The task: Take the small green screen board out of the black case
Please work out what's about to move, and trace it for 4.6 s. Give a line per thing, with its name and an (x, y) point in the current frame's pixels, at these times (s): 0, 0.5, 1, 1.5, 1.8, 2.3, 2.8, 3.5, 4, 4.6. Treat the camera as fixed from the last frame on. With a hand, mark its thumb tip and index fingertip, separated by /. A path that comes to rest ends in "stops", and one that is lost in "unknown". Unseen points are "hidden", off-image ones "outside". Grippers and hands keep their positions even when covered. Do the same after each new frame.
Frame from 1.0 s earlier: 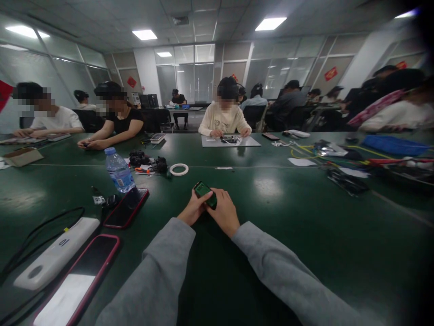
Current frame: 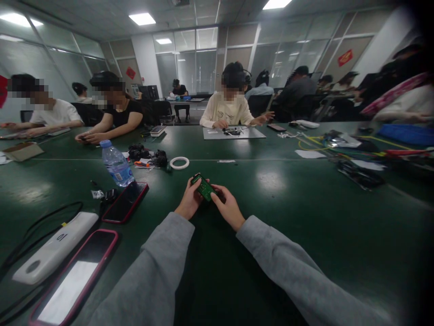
black plastic case: (203, 187) (215, 184) (201, 188) (209, 189) (213, 185) (211, 184) (212, 186) stops
left hand: (201, 180)/(200, 175) (203, 179)/(208, 177) (190, 175)/(208, 180) (204, 180)/(209, 179) (210, 190)/(205, 177) (207, 188)/(204, 178) (208, 189)/(202, 182) (209, 191)/(200, 183) (210, 191)/(200, 185) (209, 188)/(200, 184)
right hand: (213, 194)/(212, 186) (215, 195)/(221, 177) (203, 204)/(207, 184) (216, 189)/(217, 183) (219, 186)/(221, 182) (217, 188)/(218, 181) (217, 190)/(219, 182) (216, 190)/(215, 183) stops

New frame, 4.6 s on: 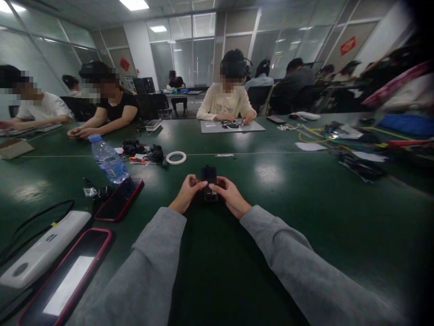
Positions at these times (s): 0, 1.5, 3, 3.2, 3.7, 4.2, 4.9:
left hand: (205, 183)/(197, 180) (206, 184)/(199, 181) (205, 184)/(198, 178) (205, 185)/(198, 178) (206, 185)/(197, 177) (206, 185)/(198, 177) (194, 173)/(212, 178)

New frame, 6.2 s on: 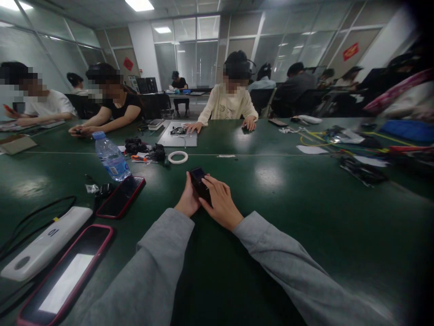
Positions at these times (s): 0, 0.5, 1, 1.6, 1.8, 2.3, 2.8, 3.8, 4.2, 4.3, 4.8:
black plastic case: (201, 185) (205, 185) (206, 185) (206, 186) (206, 186) (207, 184) (210, 179) (209, 180) (221, 174) (222, 173) (217, 176)
right hand: (202, 199)/(203, 181) (206, 195)/(207, 182) (206, 195)/(207, 182) (206, 194)/(207, 181) (206, 194)/(207, 181) (208, 192)/(206, 180) (212, 189)/(211, 177) (209, 191)/(213, 178) (224, 185)/(226, 172) (226, 184)/(226, 169) (217, 184)/(213, 172)

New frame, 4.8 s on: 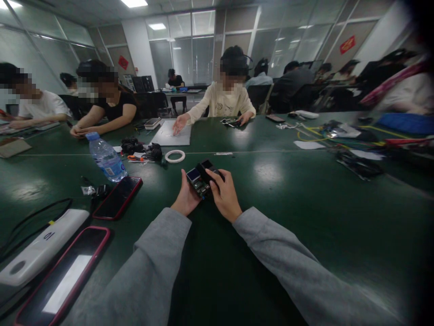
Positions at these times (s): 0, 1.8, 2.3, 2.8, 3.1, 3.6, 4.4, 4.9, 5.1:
small green circuit board with screen: (198, 183) (194, 183) (194, 184) (197, 186) (196, 187) (198, 191) (200, 192) (205, 192) (211, 191)
black plastic case: (210, 175) (237, 173) (288, 182) (388, 198) stops
left hand: (186, 171)/(204, 173) (182, 171)/(199, 171) (181, 171)/(199, 172) (184, 171)/(202, 173) (184, 172)/(204, 175) (187, 173)/(208, 178) (189, 173)/(210, 179) (192, 173)/(209, 175) (199, 176)/(207, 175)
right hand: (213, 182)/(209, 171) (240, 177)/(248, 169) unknown

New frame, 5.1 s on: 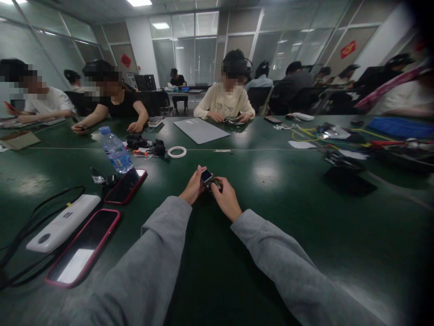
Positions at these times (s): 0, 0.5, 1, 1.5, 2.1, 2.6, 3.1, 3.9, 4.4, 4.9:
left hand: (200, 167)/(207, 167) (216, 181)/(212, 168) (216, 180)/(212, 168) (216, 180)/(213, 169) (216, 179)/(212, 169) (216, 179)/(212, 169) (215, 179)/(212, 169) (215, 178)/(212, 169) (215, 178)/(212, 170) (207, 171)/(211, 169)
right hand: (213, 184)/(214, 179) (220, 179)/(218, 179) stops

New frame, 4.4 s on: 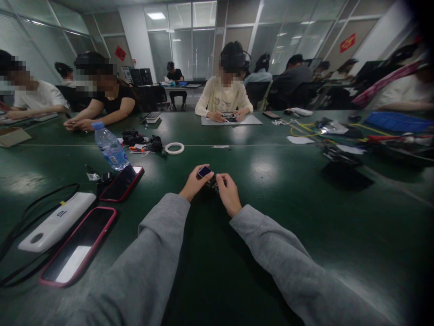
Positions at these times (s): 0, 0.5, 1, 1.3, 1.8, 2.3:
small green circuit board with screen: (208, 177) (211, 179) (216, 178) (217, 177) (210, 172) (211, 172)
left hand: (212, 174)/(210, 166) (204, 167)/(209, 165) (206, 170)/(208, 164) (211, 176)/(209, 168) (206, 168)/(206, 167) (208, 171)/(206, 168)

